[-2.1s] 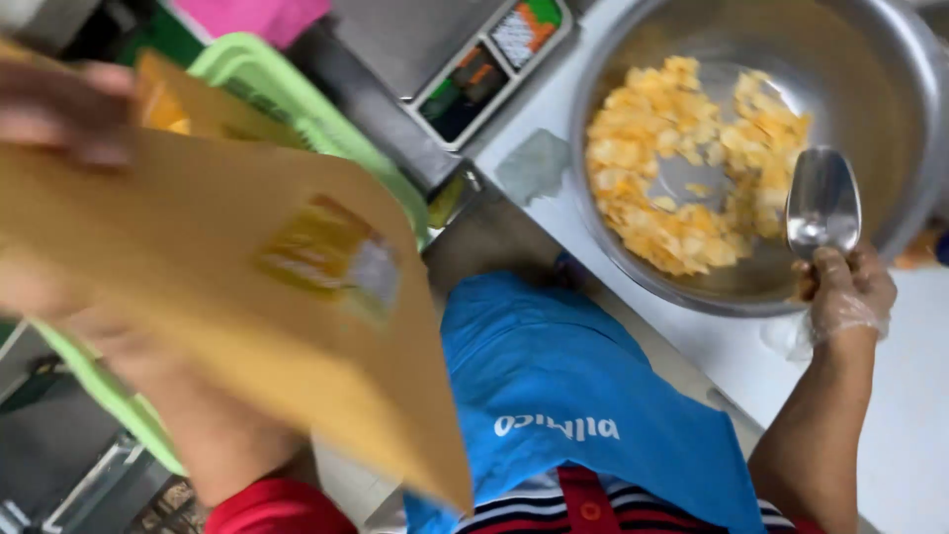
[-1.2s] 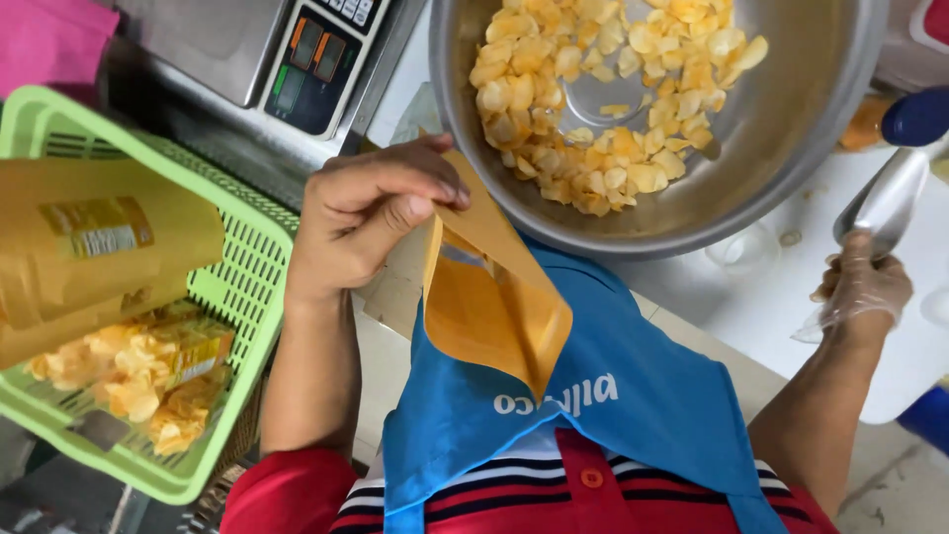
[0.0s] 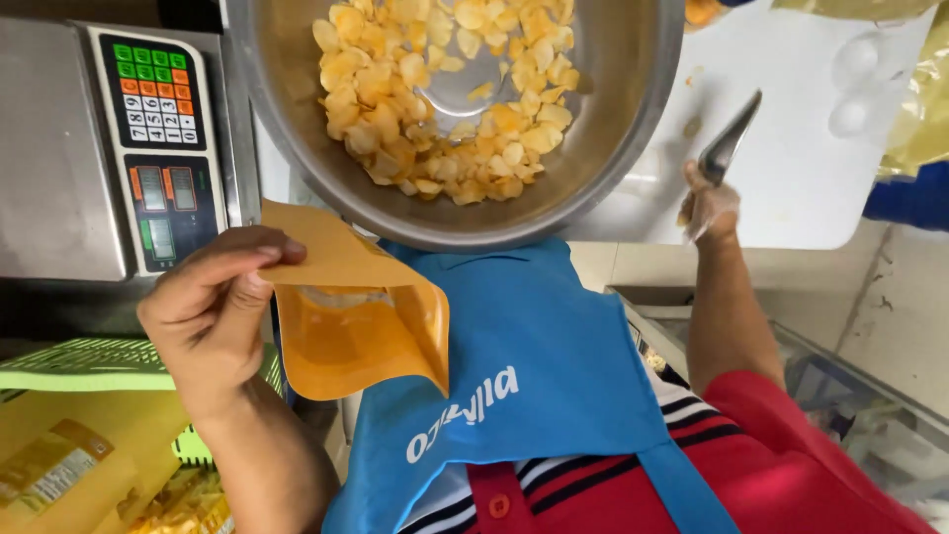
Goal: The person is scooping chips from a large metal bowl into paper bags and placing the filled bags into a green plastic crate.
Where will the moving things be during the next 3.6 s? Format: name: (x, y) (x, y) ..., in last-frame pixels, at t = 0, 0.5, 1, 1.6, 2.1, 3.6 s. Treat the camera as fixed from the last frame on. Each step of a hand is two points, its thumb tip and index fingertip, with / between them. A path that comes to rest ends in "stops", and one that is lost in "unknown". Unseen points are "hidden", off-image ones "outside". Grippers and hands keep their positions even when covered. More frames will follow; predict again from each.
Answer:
yellow-brown paper pouch: (359, 304) (357, 311) (282, 349) (255, 267) (176, 292) (222, 320)
metal scoop: (728, 141) (797, 121) (589, 333) (548, 94) outside (447, 149)
clear plastic cup: (649, 181) (649, 181) (471, 191) (380, 199) (201, 254) (285, 208)
left hand: (269, 267)/(271, 256) (270, 244)/(288, 226) (238, 255)/(248, 235) (155, 226)/(149, 208) (57, 357)/(30, 354) (184, 358)/(177, 350)
right hand: (687, 165)/(689, 183) (739, 118)/(756, 135) (571, 240)/(577, 249) (545, 149)/(554, 112) (579, 18)/outside (451, 142)/(452, 138)

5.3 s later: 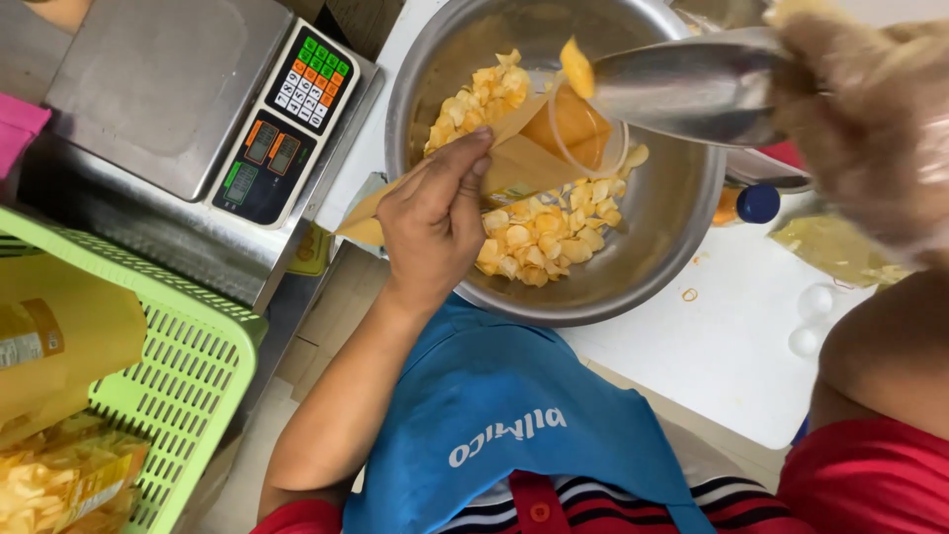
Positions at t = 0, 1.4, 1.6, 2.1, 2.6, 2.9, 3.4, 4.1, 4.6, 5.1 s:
yellow-brown paper pouch: (497, 163) (336, 192) (361, 195) (401, 189) (491, 179) (479, 170) (388, 190) (384, 179) (382, 175) (402, 176)
metal scoop: (682, 92) (491, 210) (502, 239) (549, 219) (666, 112) (603, 87) (649, 145) (631, 156) (508, 217) (508, 243)
clear plastic cup: (581, 128) (389, 168) (426, 157) (468, 129) (557, 158) (543, 125) (456, 136) (441, 124) (440, 124) (464, 127)
left hand: (476, 158)/(486, 141) (268, 225)/(257, 217) (298, 206)/(291, 195) (331, 185)/(327, 168) (444, 190)/(449, 174) (441, 192)/(445, 174) (321, 195)/(310, 175) (315, 183)/(301, 170) (313, 182)/(298, 167) (332, 180)/(322, 162)
right hand: (771, 58)/(758, 67) (527, 233)/(514, 210) (534, 249)/(513, 230) (595, 224)/(581, 197) (747, 98)/(705, 65) (707, 181)/(722, 176) (688, 153)/(684, 119) (658, 175)/(664, 170) (535, 229)/(525, 217) (530, 245)/(519, 225)

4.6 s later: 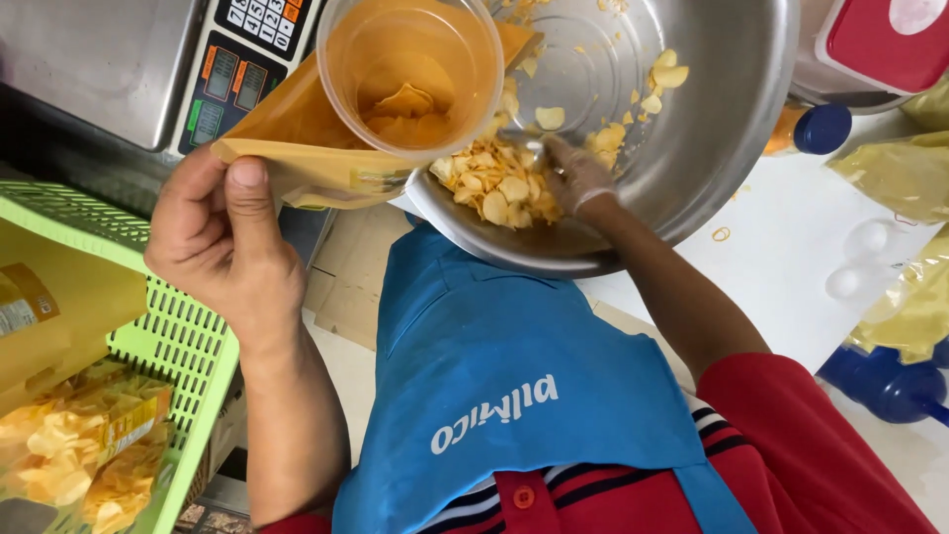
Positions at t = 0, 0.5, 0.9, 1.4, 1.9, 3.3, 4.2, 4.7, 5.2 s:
yellow-brown paper pouch: (338, 145) (363, 147) (377, 144) (455, 124) (327, 156) (298, 152) (459, 135) (466, 109) (304, 168)
metal scoop: (519, 156) (517, 188) (672, 93) outside outside (481, 171) (657, 38) outside outside
clear plastic cup: (409, 70) (440, 76) (462, 68) (533, 64) (389, 91) (331, 88) (563, 107) (546, 36) (380, 129)
left hand: (246, 166)/(227, 142) (269, 161)/(255, 135) (289, 153)/(280, 125) (402, 152)/(400, 125) (236, 178)/(223, 157) (191, 187)/(175, 168) (387, 140)/(396, 113) (404, 116)/(417, 88) (212, 185)/(216, 171)
right hand: (549, 170)/(538, 155) (542, 192)/(531, 166) (752, 134)/(732, 62) outside (847, 14)/outside (509, 179)/(506, 165) (744, 24)/outside outside (757, 24)/outside

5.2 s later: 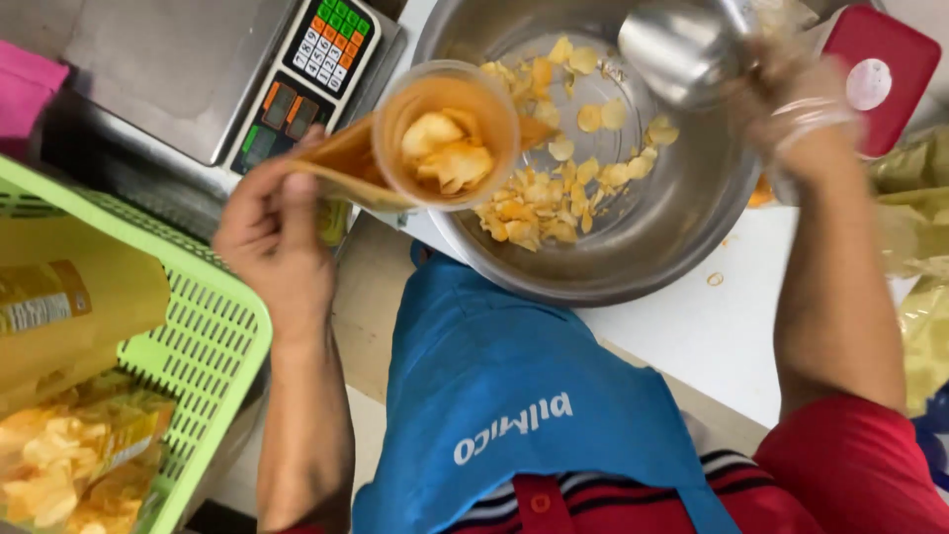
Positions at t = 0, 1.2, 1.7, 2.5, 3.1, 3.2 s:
yellow-brown paper pouch: (378, 163) (339, 162) (383, 152) (473, 144) (454, 160) (446, 158)
metal scoop: (679, 55) (491, 205) (656, 118) outside outside outside
clear plastic cup: (445, 135) (366, 110) (427, 100) (508, 146) (495, 163) (478, 154)
left hand: (304, 170)/(308, 159) (258, 191)/(253, 183) (299, 175)/(295, 158) (394, 179)/(398, 155) (370, 187)/(374, 164) (361, 186)/(362, 163)
right hand: (740, 85)/(732, 58) (521, 217)/(524, 202) (745, 139)/(722, 96) outside (499, 107)/(476, 30) (488, 67)/(535, 64)

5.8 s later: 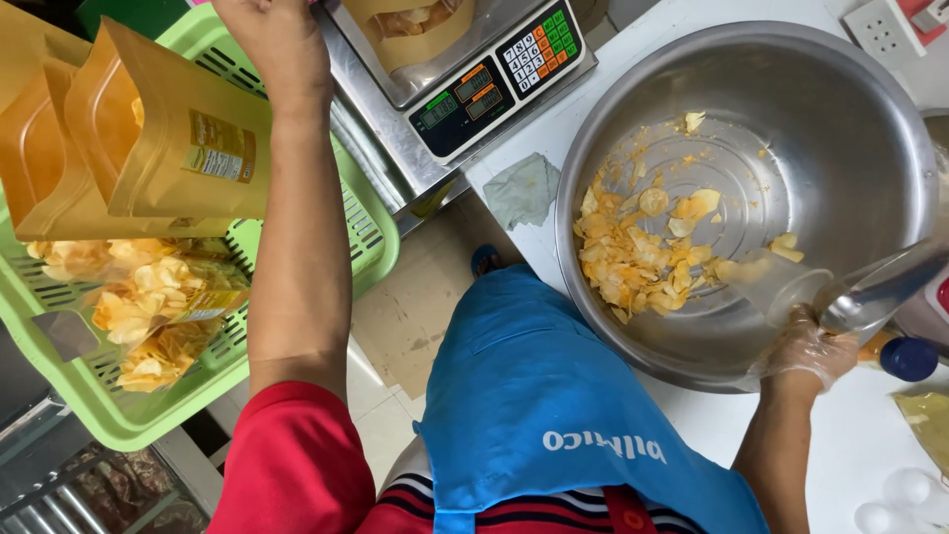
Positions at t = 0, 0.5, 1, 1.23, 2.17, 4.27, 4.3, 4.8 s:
metal scoop: (882, 289) (886, 447) (868, 344) (734, 258) (629, 239) (673, 247) (674, 248) (649, 237)
clear plastic cup: (778, 286) (804, 418) (773, 393) stops
right hand: (808, 308)/(833, 298) (840, 452)/(855, 444) (825, 366)/(875, 363) (752, 292)/(759, 279) (663, 270)/(670, 260) (679, 273)/(696, 265) (684, 274)/(699, 264) (665, 261)/(673, 250)

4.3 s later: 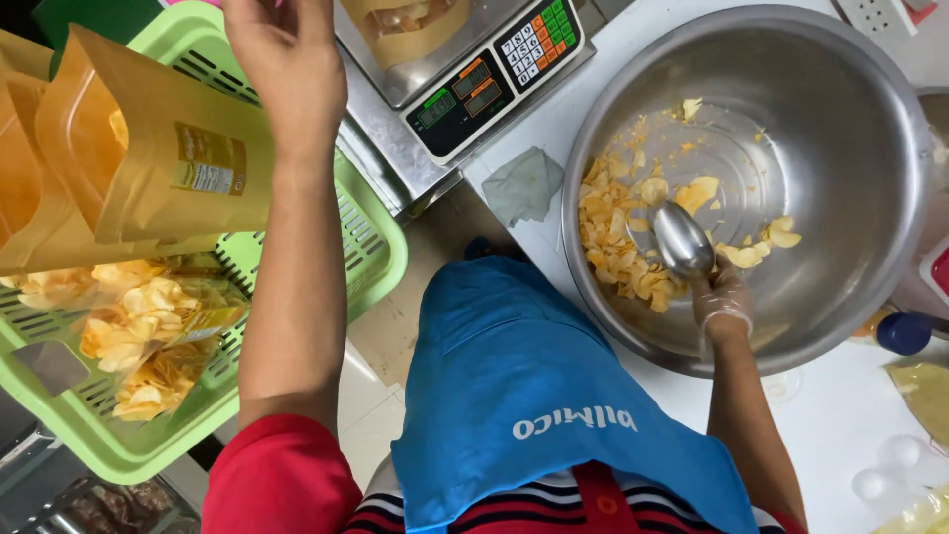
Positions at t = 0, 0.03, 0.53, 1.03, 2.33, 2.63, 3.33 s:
yellow-brown paper pouch: (403, 27) (403, 27) hidden hidden (567, 240) (511, 291) (52, 368)
metal scoop: (682, 240) (682, 240) (658, 231) (623, 215) (715, 235) (670, 245) (610, 259)
right hand: (690, 266)/(705, 257) (694, 267)/(707, 256) (674, 255)/(682, 243) (636, 243)/(647, 220) (799, 274)/(824, 238) unknown

